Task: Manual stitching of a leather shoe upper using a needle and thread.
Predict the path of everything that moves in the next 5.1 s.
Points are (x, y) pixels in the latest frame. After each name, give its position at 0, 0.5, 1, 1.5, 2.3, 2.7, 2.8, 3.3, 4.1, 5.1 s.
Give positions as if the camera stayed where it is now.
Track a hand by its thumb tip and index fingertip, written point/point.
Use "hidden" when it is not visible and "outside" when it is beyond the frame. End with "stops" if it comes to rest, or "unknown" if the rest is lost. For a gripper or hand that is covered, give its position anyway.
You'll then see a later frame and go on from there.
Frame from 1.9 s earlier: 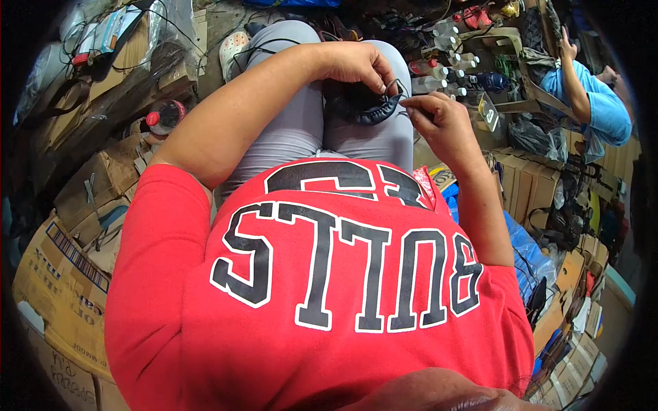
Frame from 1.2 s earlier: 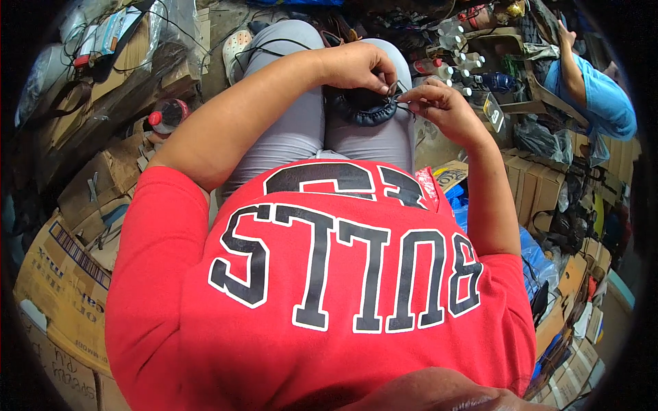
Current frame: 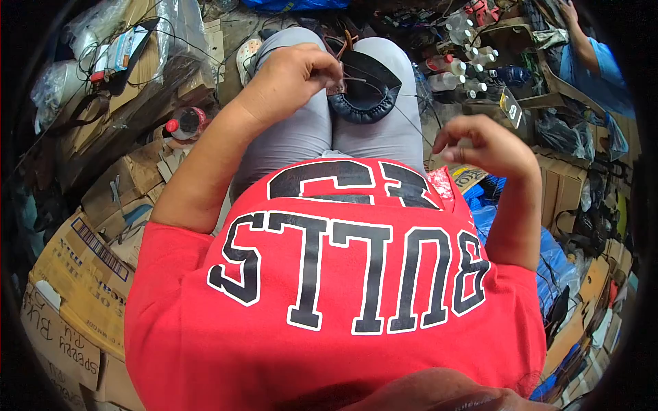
metal sewing needle: hidden (394, 93) hidden hidden (392, 94) (391, 112) stops
metal sewing needle: (352, 79) (364, 83) (371, 81) (368, 85) (340, 84) (359, 116) (362, 109) (365, 109) (373, 106) (375, 107)
black stitching thread: (409, 121) (389, 68) (394, 63) (418, 114) (367, 75) (373, 90) (375, 90) (373, 92) (373, 91) (377, 95)
left hand: (324, 79)/(338, 72) (349, 88)/(369, 77) (351, 85)/(365, 79) (352, 86)/(364, 79) (324, 85)/(334, 80) (339, 117)/(347, 112) (340, 113)/(350, 107) (341, 114)/(353, 107) (348, 102)/(363, 100) (354, 105)/(365, 103)
right hand: (445, 154)/(441, 146) (409, 104)/(404, 95) (415, 60)/(411, 54) (501, 189)/(488, 176) (410, 107)/(403, 96) (406, 128)/(397, 114) (406, 127)/(397, 112) (403, 138)/(392, 117) (420, 124)/(394, 112) (411, 123)/(391, 110)

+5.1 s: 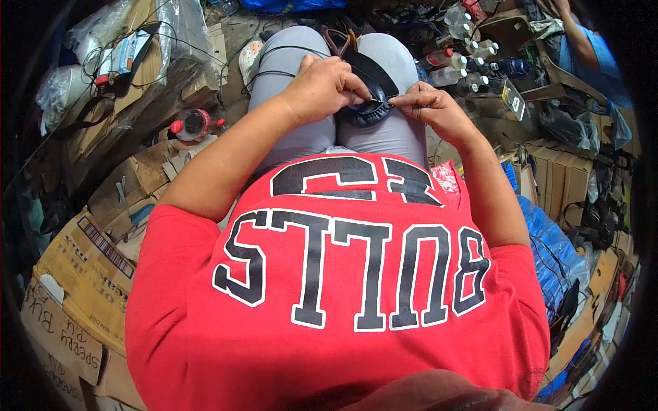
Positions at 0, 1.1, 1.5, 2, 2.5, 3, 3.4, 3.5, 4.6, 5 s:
metal sewing needle: (389, 101) (384, 100) (383, 101) (387, 89) (390, 94) (362, 95) hidden hidden hidden hidden
metal sewing needle: (374, 101) (375, 98) (373, 100) (373, 89) (372, 95) (395, 96) hidden hidden hidden hidden
black stitching thread: (376, 88) (396, 108) (396, 110) (397, 99) (402, 103) (401, 88) (406, 94) (410, 92) (407, 91) (386, 95)
left hand: (354, 100)/(365, 97) (358, 95)/(367, 95) (359, 99)/(365, 98) (353, 89)/(363, 85) (363, 98)/(365, 89) (349, 93)/(350, 87) (364, 95)/(366, 90) (366, 95)/(368, 91) (228, 37)/(232, 39) (267, 84)/(266, 78)
right hand: (411, 115)/(391, 103) (404, 114)/(388, 103) (406, 117)/(388, 102) (401, 101)/(391, 90) (392, 101)/(386, 91) (403, 99)/(407, 99) (443, 109)/(445, 112) (445, 92)/(448, 92) (473, 84)/(466, 82) (423, 129)/(417, 121)

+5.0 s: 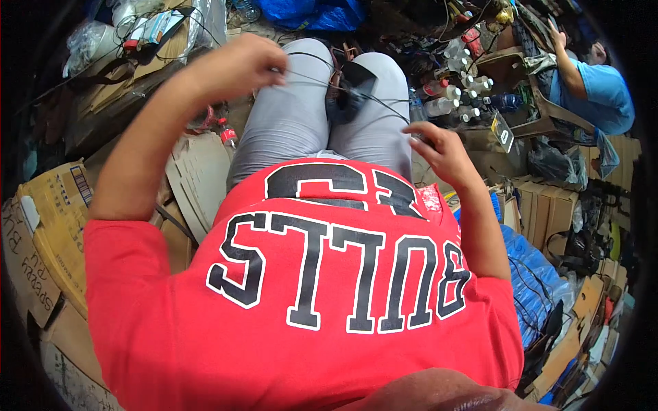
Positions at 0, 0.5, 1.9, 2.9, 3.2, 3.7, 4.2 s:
dark leather shoe upper: (351, 90) (351, 90) (357, 103) (353, 113) (355, 91) stops
metal sewing needle: hidden hidden (388, 104) (375, 113) hidden hidden hidden
black stitching thread: (380, 103) (398, 111) (396, 114) (381, 114) (375, 104) (381, 95) (396, 106)
left hand: (277, 76)/(278, 72) (232, 21)/(242, 5) (374, 103)/(376, 98) (365, 108)/(376, 104) (330, 109)/(339, 87) (292, 7)/(311, 18) (241, 48)/(242, 45)
right hand: (411, 141)/(407, 135) (467, 166)/(467, 152) (398, 111)/(393, 104) (382, 121)/(379, 115) (399, 109)/(400, 108) (464, 91)/(455, 110) (461, 148)/(463, 132)

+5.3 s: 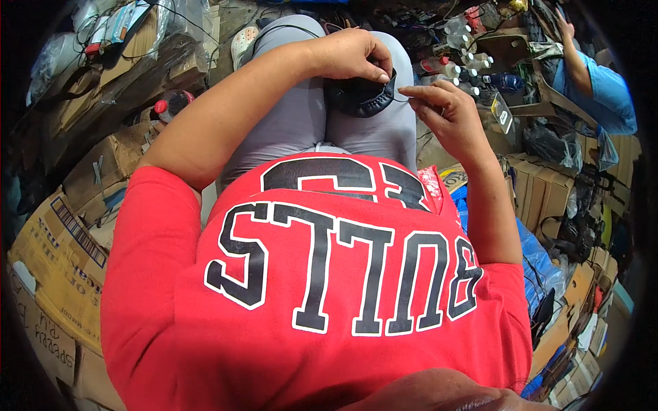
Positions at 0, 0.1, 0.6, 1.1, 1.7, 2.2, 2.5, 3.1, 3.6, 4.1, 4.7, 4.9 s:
left hand: (381, 79)/(386, 73) (382, 82)/(386, 78) (382, 83)/(388, 80) (383, 84)/(387, 82) (383, 86)/(387, 84) (374, 89)/(387, 86) (374, 91)/(387, 87) (375, 90)/(387, 86) (377, 89)/(389, 85) (377, 90)/(382, 87) (379, 89)/(385, 88) (374, 95)/(386, 92)
right hand: (415, 104)/(406, 91) (414, 100)/(405, 90) (415, 97)/(406, 89) (408, 95)/(402, 87) (402, 95)/(398, 87) (415, 99)/(401, 90) (415, 100)/(401, 92) (417, 99)/(401, 91) (415, 101)/(399, 93) (412, 108)/(402, 97) stops

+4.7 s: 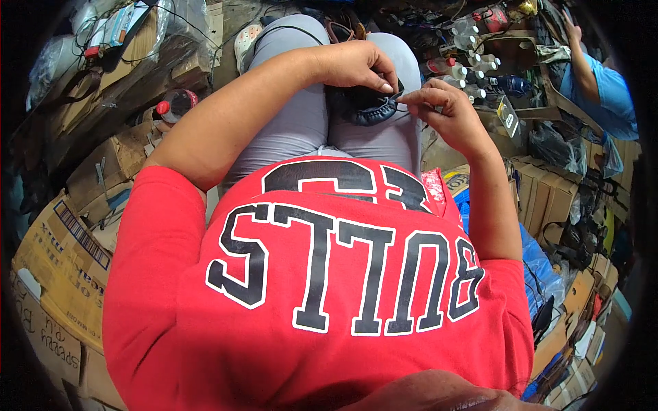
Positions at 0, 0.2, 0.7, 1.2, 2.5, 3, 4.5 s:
dark leather shoe upper: (367, 100) (369, 99) (365, 98) (366, 87) stops
metal sewing needle: hidden hidden hidden (360, 86) (370, 103) (379, 105) (373, 94)
black stitching thread: (405, 111) (414, 113) (411, 110) (374, 93) (368, 80) (369, 84) (375, 81)
left hand: (386, 93)/(392, 92) (380, 99)/(393, 96) (378, 97)/(391, 92) (334, 87)/(362, 81) (350, 101)/(362, 99) (356, 100)/(370, 97) (364, 83)/(354, 75)
right hand: (415, 110)/(403, 100) (415, 112)/(404, 103) (406, 108)/(399, 100) (405, 126)/(395, 108) (414, 126)/(397, 110) (422, 122)/(398, 105) (420, 117)/(395, 101)

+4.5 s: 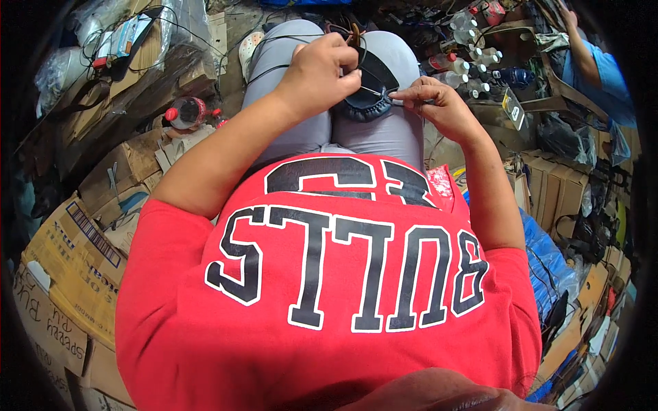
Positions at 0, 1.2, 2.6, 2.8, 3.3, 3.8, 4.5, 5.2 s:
dark leather shoe upper: (368, 86) (371, 89) (365, 84) (368, 97) (369, 100) (370, 85) (378, 90) (368, 88)
metal sewing needle: (370, 90) (374, 97) (389, 98) (392, 98) (393, 100) (407, 100) (416, 104) hidden
metal sewing needle: (389, 96) (392, 99) (374, 91) (383, 91) (382, 93) (372, 92) hidden hidden
black stitching thread: (372, 78) (399, 101) (383, 60) (379, 49) (379, 48) (379, 73) (412, 103) (395, 97)
left hand: (361, 80)/(350, 74) (366, 100)/(366, 89) (375, 38)/(363, 32) (378, 87)/(376, 79) (374, 91)/(372, 86) (359, 90)/(357, 87) (375, 95)/(374, 93) (362, 94)/(362, 93)
right hand: (420, 111)/(393, 97) (392, 108)/(389, 93) (397, 103)/(400, 106) (396, 101)/(400, 105) (397, 102)/(403, 106) (409, 124)/(414, 120) (442, 77)/(446, 71) (415, 98)/(408, 90)

